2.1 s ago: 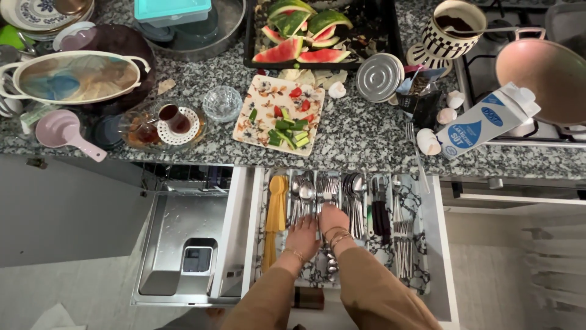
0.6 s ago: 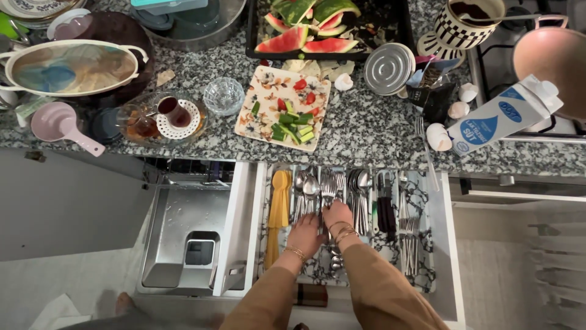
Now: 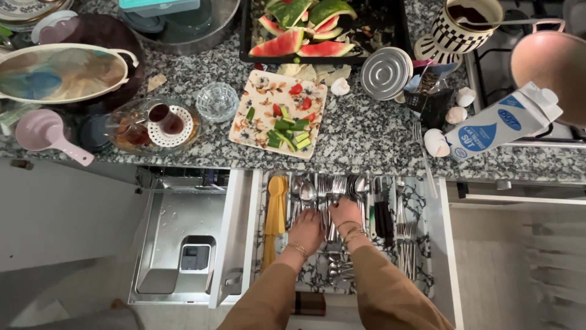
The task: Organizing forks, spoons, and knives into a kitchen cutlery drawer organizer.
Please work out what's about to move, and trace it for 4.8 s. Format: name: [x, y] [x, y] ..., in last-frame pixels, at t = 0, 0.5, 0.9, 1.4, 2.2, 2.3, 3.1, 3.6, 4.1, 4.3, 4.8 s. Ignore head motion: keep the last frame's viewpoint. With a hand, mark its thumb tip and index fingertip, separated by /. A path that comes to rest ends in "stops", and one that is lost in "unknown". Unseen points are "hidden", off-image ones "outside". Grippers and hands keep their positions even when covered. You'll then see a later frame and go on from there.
bunch of steel dinner forks: [330, 197] [329, 195] [329, 203] [328, 214] stops
bunch of steel tablespoons: [303, 196] [303, 196] [303, 196] [306, 208] [306, 214] [307, 214] [303, 212] [303, 212] [300, 219] stops
left hand: [324, 232]/[319, 216] [326, 227]/[323, 209] [325, 225]/[323, 206] [292, 222]/[295, 215] [301, 220]/[304, 210] [301, 221]/[305, 212] [300, 218]/[302, 212] [304, 213]/[299, 215] [301, 214]/[292, 217] stops
right hand: [332, 204]/[339, 206] [332, 207]/[340, 204] [329, 210]/[336, 202] [309, 220]/[312, 216] [310, 219]/[316, 220] [309, 220]/[314, 221] [306, 212]/[312, 210] [313, 216]/[313, 208] [308, 218]/[308, 212] [309, 227]/[310, 216] [310, 224]/[309, 209]

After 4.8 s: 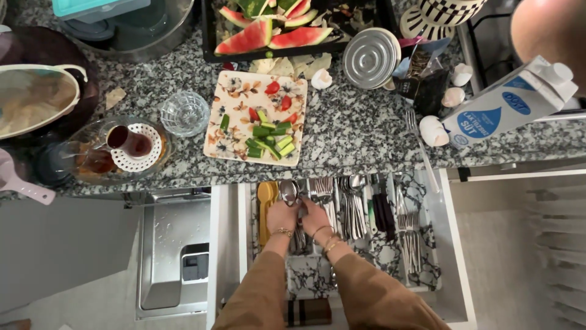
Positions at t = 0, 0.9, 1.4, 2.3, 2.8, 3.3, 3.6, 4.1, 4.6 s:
bunch of steel tablespoons: [292, 205] [291, 211] [290, 211] [286, 216] stops
left hand: [297, 203]/[289, 209] [294, 206]/[288, 214] [289, 213]/[289, 215] [290, 218]/[287, 210] [277, 235]/[274, 225] [259, 269]/[261, 262] [222, 257]/[224, 250] [268, 263]/[269, 257] [316, 272]/[311, 261]
right hand: [305, 211]/[303, 197] [297, 215]/[296, 211] [297, 216]/[291, 208] [347, 225]/[347, 218] [379, 229]/[380, 222] [403, 251]/[401, 245] [403, 252]/[402, 247] [393, 252]/[392, 249] [339, 263]/[334, 257]

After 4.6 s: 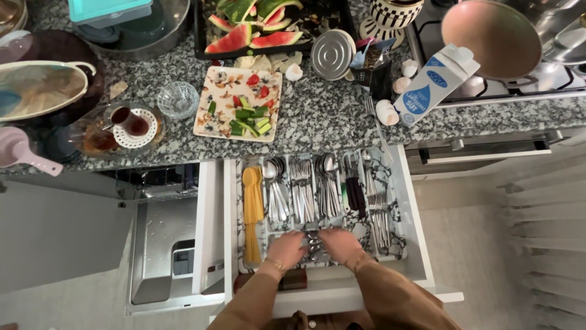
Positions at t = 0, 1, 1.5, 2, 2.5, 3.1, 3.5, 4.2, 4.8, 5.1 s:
bunch of small steel teaspoons: [314, 243] [318, 252] [303, 251] [294, 254] [281, 252] stops
left hand: [305, 248]/[301, 240] [312, 250]/[313, 243] [301, 259]/[300, 255] [307, 259]/[301, 252] [320, 257]/[316, 239] [314, 254]/[308, 240] [311, 255]/[306, 240] [310, 254]/[305, 240] stops
right hand: [327, 242]/[322, 238] [360, 231]/[356, 226] [371, 227]/[370, 226] [372, 227]/[381, 220] [355, 212]/[355, 204] [365, 193]/[365, 194] [361, 182]/[364, 183] stops

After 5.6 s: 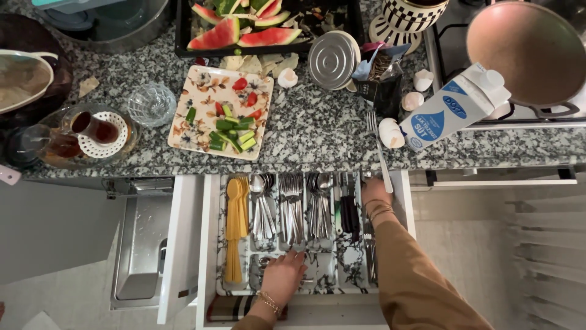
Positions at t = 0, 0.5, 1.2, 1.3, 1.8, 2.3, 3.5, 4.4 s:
bunch of steel dinner forks: [292, 209] [292, 209] [292, 209] [292, 209] [292, 209] [292, 209] [292, 209] [313, 206]
left hand: [304, 269]/[301, 256] [304, 268]/[301, 258] [294, 257]/[289, 246] [286, 264]/[281, 251] [337, 254]/[339, 250] [342, 246]/[341, 241] [325, 243]/[327, 236] [317, 212]/[311, 212]
right hand: [364, 183]/[368, 183] [368, 184]/[372, 188] [324, 217]/[326, 213] [343, 212]/[348, 207] [361, 234]/[361, 222] [363, 236]/[360, 226] [349, 235]/[344, 217] [322, 217]/[320, 212]

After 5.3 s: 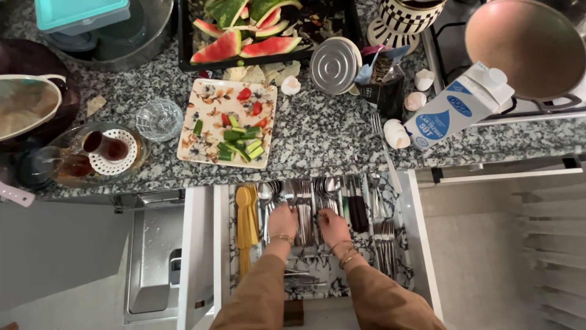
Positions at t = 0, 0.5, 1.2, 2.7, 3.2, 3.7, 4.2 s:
left hand: [295, 209]/[288, 212] [294, 211]/[285, 206] [295, 207]/[288, 211] [301, 207]/[295, 209] [311, 202]/[303, 207] [308, 203]/[301, 208] [298, 205]/[295, 200]
right hand: [320, 218]/[320, 212] [318, 216]/[319, 212] [318, 216]/[319, 212] [317, 217]/[317, 213] [318, 217]/[317, 214] [317, 218]/[317, 213] [313, 218]/[311, 202]

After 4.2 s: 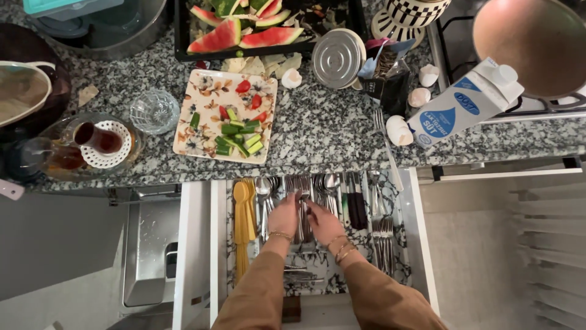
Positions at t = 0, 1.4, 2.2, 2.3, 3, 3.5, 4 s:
left hand: [295, 204]/[292, 199] [293, 202]/[288, 203] [300, 206]/[297, 197] [301, 211]/[301, 202] [301, 238]/[295, 225] stops
right hand: [310, 216]/[308, 200] [309, 219]/[309, 193] [306, 215]/[306, 196] [307, 218]/[307, 198] [314, 241]/[312, 216] stops

